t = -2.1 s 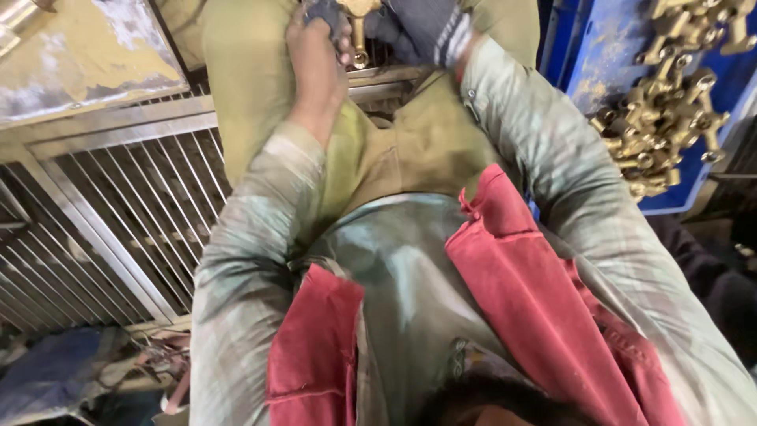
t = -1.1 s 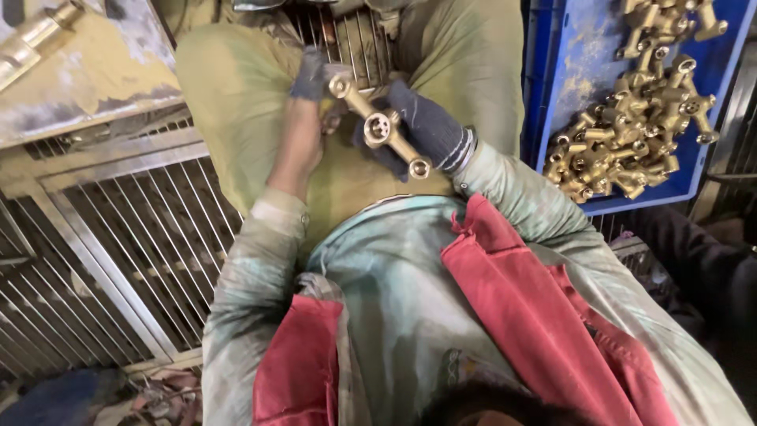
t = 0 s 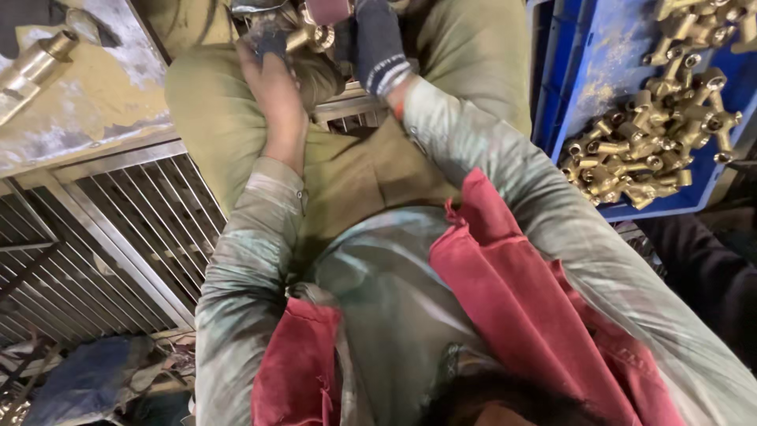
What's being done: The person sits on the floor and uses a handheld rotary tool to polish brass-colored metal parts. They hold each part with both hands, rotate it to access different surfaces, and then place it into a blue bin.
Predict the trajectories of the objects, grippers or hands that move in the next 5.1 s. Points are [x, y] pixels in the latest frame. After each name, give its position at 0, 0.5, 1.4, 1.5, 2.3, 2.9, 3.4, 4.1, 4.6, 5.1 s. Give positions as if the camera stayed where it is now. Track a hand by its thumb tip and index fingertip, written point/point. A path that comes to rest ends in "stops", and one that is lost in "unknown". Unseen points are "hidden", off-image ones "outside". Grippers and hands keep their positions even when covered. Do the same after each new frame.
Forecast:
brass cross-shaped faucet body: [317, 32] [348, 23] [324, 23] [324, 23] [318, 26] [340, 24] [344, 25] [305, 18] [358, 14] [376, 34]
left hand: [276, 53]/[255, 31] [283, 31]/[301, 33] [272, 38]/[277, 36] [271, 40]/[273, 31] [245, 32]/[247, 20] [280, 41]/[263, 10] [280, 47]/[252, 14] [255, 32]/[248, 10] [307, 30]/[296, 12] outside
right hand: [347, 0]/[338, 4] [391, 24]/[388, 13] [370, 7]/[371, 9] [369, 7]/[370, 8] [370, 11]/[369, 13] [373, 18]/[372, 20] [375, 19]/[373, 20] [334, 14]/[330, 16] [373, 23]/[368, 18] [382, 10]/[381, 0]

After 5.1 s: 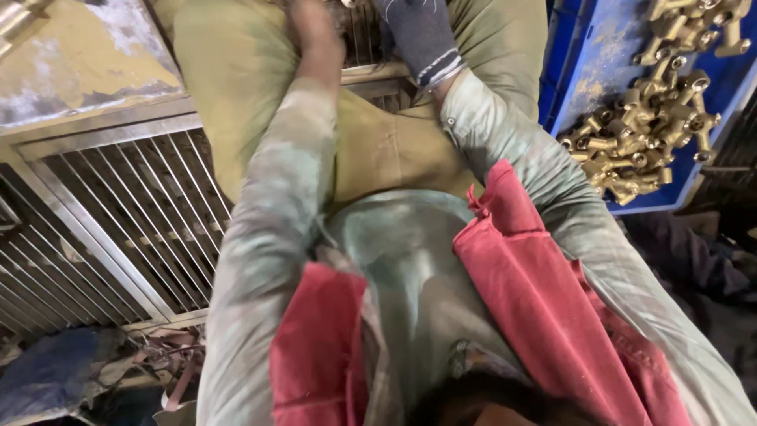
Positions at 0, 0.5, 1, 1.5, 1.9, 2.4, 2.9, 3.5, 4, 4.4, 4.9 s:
brass cross-shaped faucet body: [381, 42] [397, 63] [320, 10] [321, 23] [362, 23] [350, 15] [311, 15] [317, 23] [329, 16] [358, 14] [371, 45]
left hand: [316, 0]/outside [338, 38]/[354, 29] outside [290, 45]/[260, 11] [316, 41]/[292, 10] outside [247, 15]/[260, 12] [284, 31]/[276, 13] [282, 23]/[292, 21] [292, 36]/[300, 34] [301, 71]/[308, 34]
right hand: [386, 18]/[386, 8] [408, 31]/[408, 0] outside/[370, 7] [335, 19]/[346, 6] [410, 5]/[395, 22] [376, 6]/[373, 18] [367, 0]/[362, 22] outside/[339, 7] [362, 31]/[358, 31] [384, 29]/[377, 27] [372, 86]/[372, 17]

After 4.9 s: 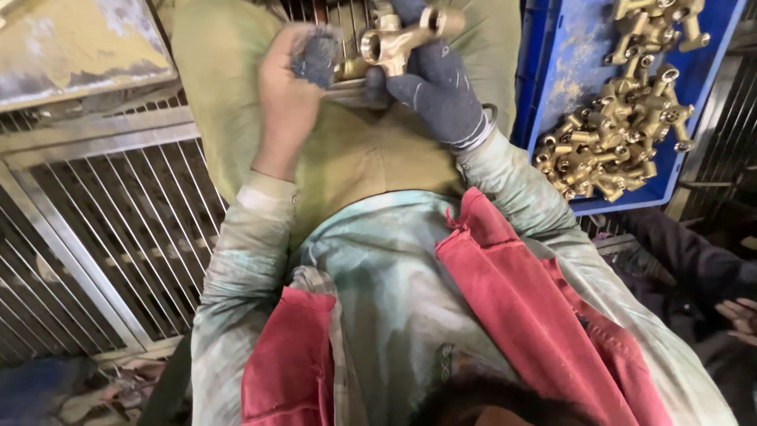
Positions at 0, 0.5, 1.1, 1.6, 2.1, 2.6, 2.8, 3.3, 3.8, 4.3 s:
brass cross-shaped faucet body: [393, 43] [362, 20] [344, 30] [348, 19] [340, 28] [358, 20] [358, 12] [356, 19] [376, 26] [381, 35]
left hand: [318, 68]/[328, 31] [327, 34]/[337, 8] [316, 34]/[317, 16] [318, 39]/[324, 17] [315, 32]/[319, 16] [315, 30]/[325, 4] [321, 21]/[328, 5] [322, 39]/[323, 14] [297, 65]/[304, 37] [315, 71]/[287, 15]
right hand: [394, 84]/[395, 14] [369, 48]/[366, 11] [354, 35]/[358, 37] [356, 46]/[356, 16] [346, 10]/[352, 40] [375, 37]/[366, 13] [374, 22]/[377, 7] [371, 25]/[371, 31] [391, 58]/[378, 31] [404, 44]/[410, 22]

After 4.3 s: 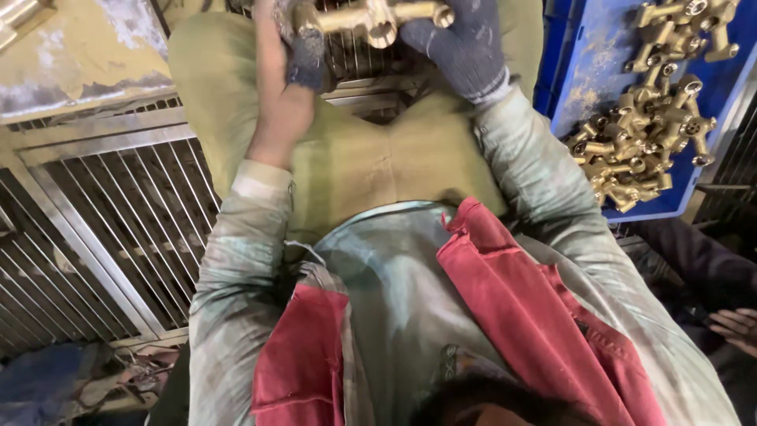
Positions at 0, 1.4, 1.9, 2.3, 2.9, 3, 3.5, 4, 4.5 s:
brass cross-shaped faucet body: [378, 17] outside outside [390, 76] [366, 0] outside outside outside outside
left hand: [310, 56]/outside [299, 30]/outside [307, 16]/outside [327, 29]/[337, 20] [307, 47]/outside [303, 41]/outside outside [305, 33]/outside outside

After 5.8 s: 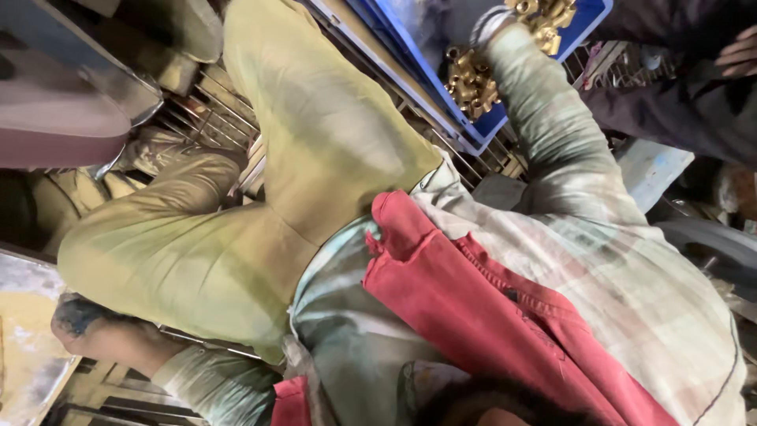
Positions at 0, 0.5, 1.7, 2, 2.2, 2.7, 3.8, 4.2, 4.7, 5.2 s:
brass cross-shaped faucet body: hidden hidden [246, 234] [209, 255] [170, 247] [223, 231] [212, 199] [203, 187] [289, 258] [173, 230]
left hand: [69, 314]/[78, 299] [91, 297]/[96, 296] [180, 224]/[189, 206] [156, 283]/[160, 260] [123, 277]/[127, 259] [181, 265]/[191, 241] [205, 221]/[185, 201] [202, 204]/[185, 186] [259, 272]/[263, 250] [133, 244]/[140, 229]
right hand: [461, 1]/outside outside [233, 203]/[223, 242] [245, 251]/[205, 215] [213, 239]/[182, 238] [234, 263]/[191, 223] [217, 203]/[223, 197] [210, 202]/[207, 202] [284, 255]/[281, 268] [189, 222]/[191, 218]

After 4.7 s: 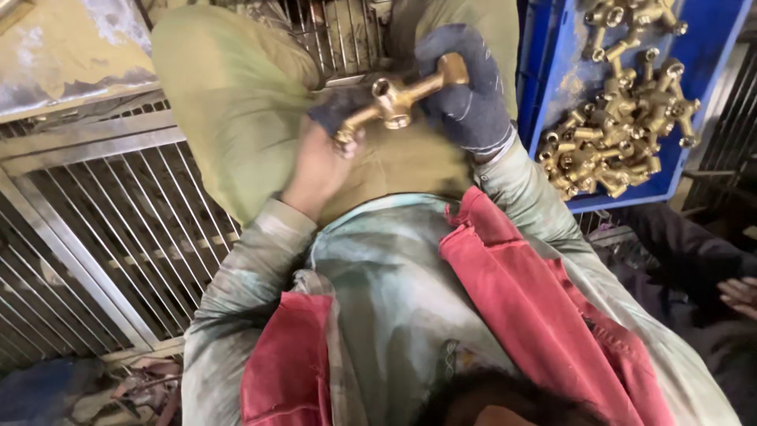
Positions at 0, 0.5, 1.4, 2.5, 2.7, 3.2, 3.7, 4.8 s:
brass cross-shaped faucet body: [394, 102] outside [346, 1] [305, 6] [302, 3] [291, 1] outside outside
left hand: [337, 102]/[354, 89] outside [292, 15]/outside [246, 15]/[261, 13] [248, 13]/[263, 14] [236, 1]/outside [265, 8]/outside outside
right hand: [416, 83]/[420, 83] outside outside/[381, 4] [349, 2]/outside outside outside outside/[356, 1] outside

